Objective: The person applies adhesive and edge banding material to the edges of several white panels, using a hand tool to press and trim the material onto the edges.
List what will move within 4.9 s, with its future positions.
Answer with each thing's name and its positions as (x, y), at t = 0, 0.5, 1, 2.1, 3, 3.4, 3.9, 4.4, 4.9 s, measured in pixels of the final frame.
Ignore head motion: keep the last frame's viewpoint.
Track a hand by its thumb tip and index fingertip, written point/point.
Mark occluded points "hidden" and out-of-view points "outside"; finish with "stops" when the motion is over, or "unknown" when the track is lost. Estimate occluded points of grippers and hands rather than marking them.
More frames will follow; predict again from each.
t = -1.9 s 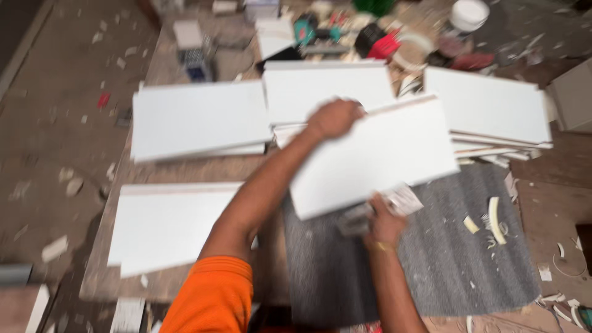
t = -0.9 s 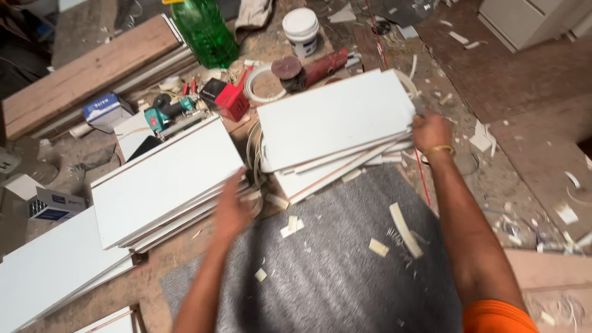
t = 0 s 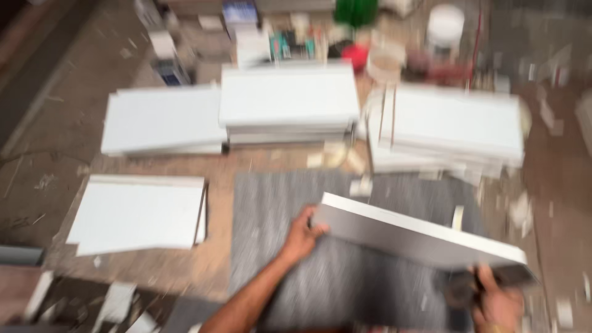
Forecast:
white grooved panel: (418, 239) (373, 319) outside (471, 312) (462, 320) outside outside outside outside
slotted metal trimming blade: (490, 279) outside outside outside (440, 294) outside outside outside (419, 330)
left hand: (329, 226)/(324, 209) (303, 287)/(278, 251) (461, 327)/(458, 298) (474, 327)/(438, 286) (469, 319)/(441, 291) outside/(358, 326) outside/(378, 332) outside outside/(419, 325)
right hand: (482, 268)/(490, 261) (434, 325)/(438, 324) (455, 324)/(453, 306) (467, 311)/(475, 303) (428, 302)/(451, 276) outside outside outside outside/(428, 319)

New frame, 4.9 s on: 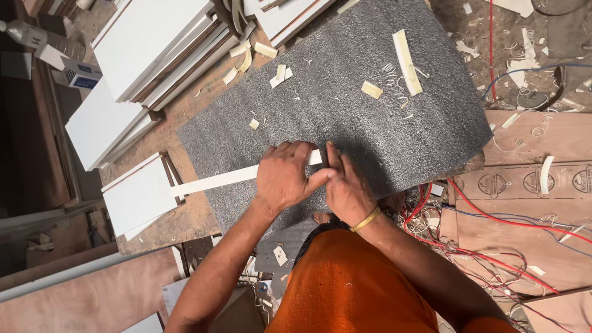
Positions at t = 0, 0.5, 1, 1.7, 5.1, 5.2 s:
white grooved panel: (246, 175) (247, 159) (246, 164) (320, 216) hidden hidden
slotted metal trimming blade: (325, 159) (322, 152) (331, 150) (401, 315) (317, 259) (321, 251)
left hand: (335, 173)/(309, 153) (336, 165)/(308, 137) (322, 168)/(312, 139) (302, 238)/(313, 222) unknown
right hand: (330, 177)/(331, 143) (327, 169)/(329, 132) (328, 166)/(339, 126) (399, 295)/(409, 288) (327, 264)/(340, 271) (341, 256)/(353, 263)

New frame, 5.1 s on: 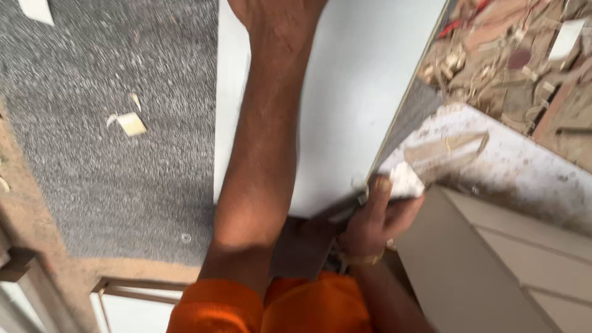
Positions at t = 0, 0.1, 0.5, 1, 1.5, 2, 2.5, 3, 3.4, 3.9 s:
white grooved panel: hidden hidden (320, 85) (311, 83) (314, 62) (331, 74) (332, 72) (328, 55) (328, 67) (319, 89)
slotted metal trimming blade: (372, 196) (368, 187) (399, 53) outside (426, 161) outside outside (373, 102) (384, 163) hidden
right hand: (388, 187)/(403, 176) (392, 164)/(407, 153) (432, 1)/outside outside (433, 146)/(435, 140) (418, 26)/(394, 7) outside (369, 123)/(351, 113) (375, 186)/(363, 170) outside

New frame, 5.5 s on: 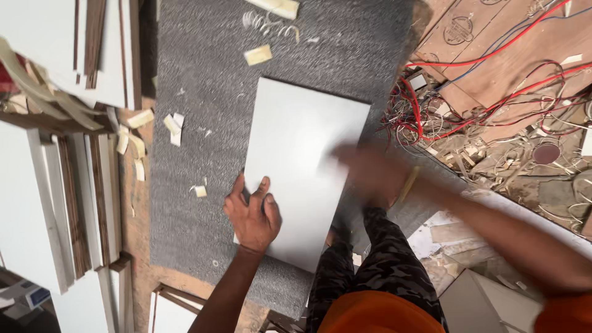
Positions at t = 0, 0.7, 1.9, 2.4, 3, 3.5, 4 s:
white grooved panel: (299, 171) (294, 172) (300, 206) (290, 220) (309, 197) (324, 199) (214, 219)
slotted metal trimming blade: (347, 155) hidden (398, 110) (334, 262) (335, 265) (445, 232) (453, 193)
left hand: (267, 195)/(264, 177) (267, 190)/(264, 173) (281, 232)/(276, 217) (273, 239)/(269, 224) (288, 209)/(285, 193) (360, 231)/(343, 199) (215, 214)/(203, 210)
right hand: (341, 192)/(330, 181) outside/(292, 326) (395, 150)/(369, 161) (343, 296)/(329, 295) (343, 285)/(338, 283) (451, 242)/(437, 224) (441, 198)/(436, 185)

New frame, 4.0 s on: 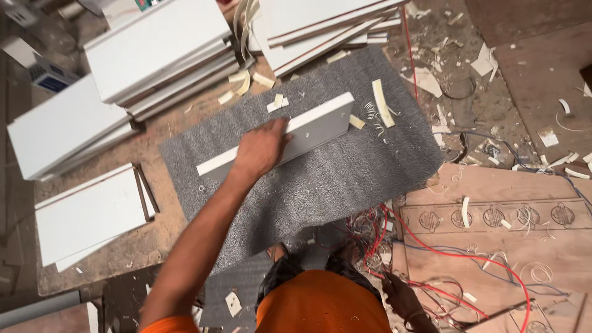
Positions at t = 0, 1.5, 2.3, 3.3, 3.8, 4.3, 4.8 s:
white grooved panel: (279, 139) (352, 160) (343, 144) (341, 148) (344, 145) (354, 150) (358, 145)
slotted metal trimming blade: (390, 285) (365, 305) (281, 207) (311, 223) (309, 198) (321, 218) (317, 200)
left hand: (285, 137)/(280, 127) (341, 162)/(346, 134) (359, 131)/(354, 103) (356, 137)/(355, 105) (358, 136)/(356, 104) (387, 111)/(381, 103) (394, 102)/(382, 109)
right hand: (383, 280)/(384, 272) (377, 284)/(376, 286) (300, 200)/(300, 200) (332, 222)/(327, 221) (333, 205)/(337, 208) (342, 219)/(347, 221) (336, 205)/(342, 209)

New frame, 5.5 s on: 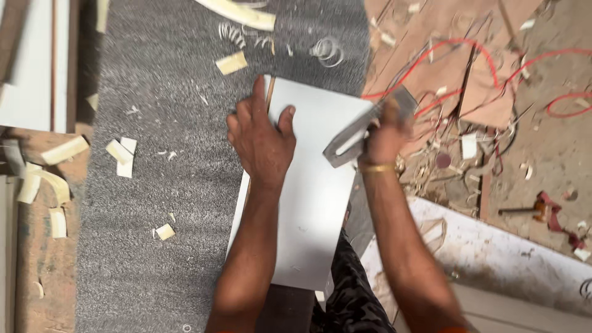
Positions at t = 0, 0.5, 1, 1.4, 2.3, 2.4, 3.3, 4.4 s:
white grooved panel: (298, 183) (307, 155) (307, 155) (307, 154) (314, 168) (314, 175) (305, 184) (313, 163)
slotted metal trimming blade: (368, 128) (338, 226) (403, 38) (338, 271) hidden hidden (334, 163) hidden
left hand: (290, 110)/(259, 76) (273, 146)/(251, 130) (266, 169)/(250, 154) (262, 163)/(244, 148) (270, 167)/(254, 154) (271, 166)/(254, 153) (266, 161)/(251, 149) (271, 181)/(261, 166)
right hand: (395, 104)/(392, 101) (350, 235)/(340, 221) (405, 38)/(408, 23) (328, 297)/(307, 290) (376, 93)/(372, 93) unknown

